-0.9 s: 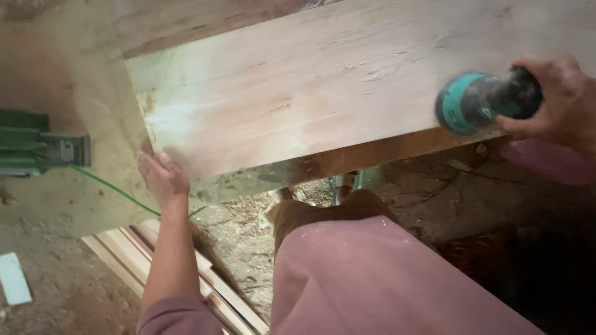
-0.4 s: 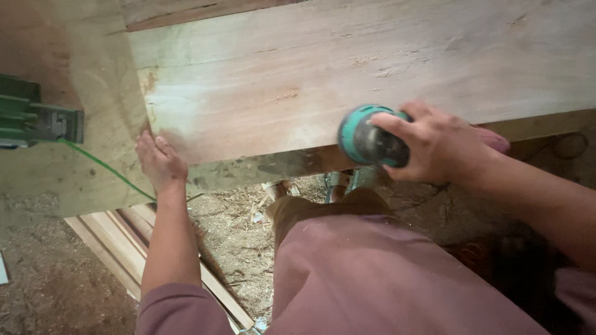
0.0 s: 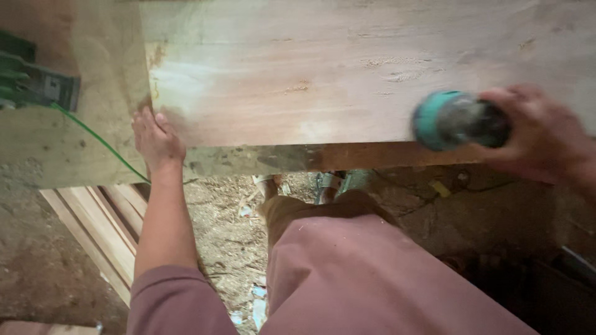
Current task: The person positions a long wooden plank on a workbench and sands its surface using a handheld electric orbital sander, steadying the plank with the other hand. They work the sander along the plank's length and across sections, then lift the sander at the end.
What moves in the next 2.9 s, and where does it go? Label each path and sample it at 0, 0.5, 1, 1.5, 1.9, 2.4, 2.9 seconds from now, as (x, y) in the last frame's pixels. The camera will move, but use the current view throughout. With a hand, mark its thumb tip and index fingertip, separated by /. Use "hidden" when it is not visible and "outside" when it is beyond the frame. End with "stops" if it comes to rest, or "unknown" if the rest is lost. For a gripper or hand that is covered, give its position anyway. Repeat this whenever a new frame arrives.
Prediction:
teal and black orbital sander: (458, 122) (423, 112) (235, 117) (211, 102) (173, 130) (262, 132) (179, 132)
left hand: (160, 115)/(146, 107) (162, 114)/(147, 107) (138, 155)/(135, 144) (146, 215)/(145, 205) (156, 138)/(146, 117) (305, 96)/(302, 85) (144, 92)/(158, 96)
right hand: (478, 149)/(480, 91) (444, 136)/(443, 83) (255, 140)/(225, 89) (239, 123)/(196, 68) (196, 140)/(162, 106) (293, 159)/(275, 120) (202, 144)/(180, 108)

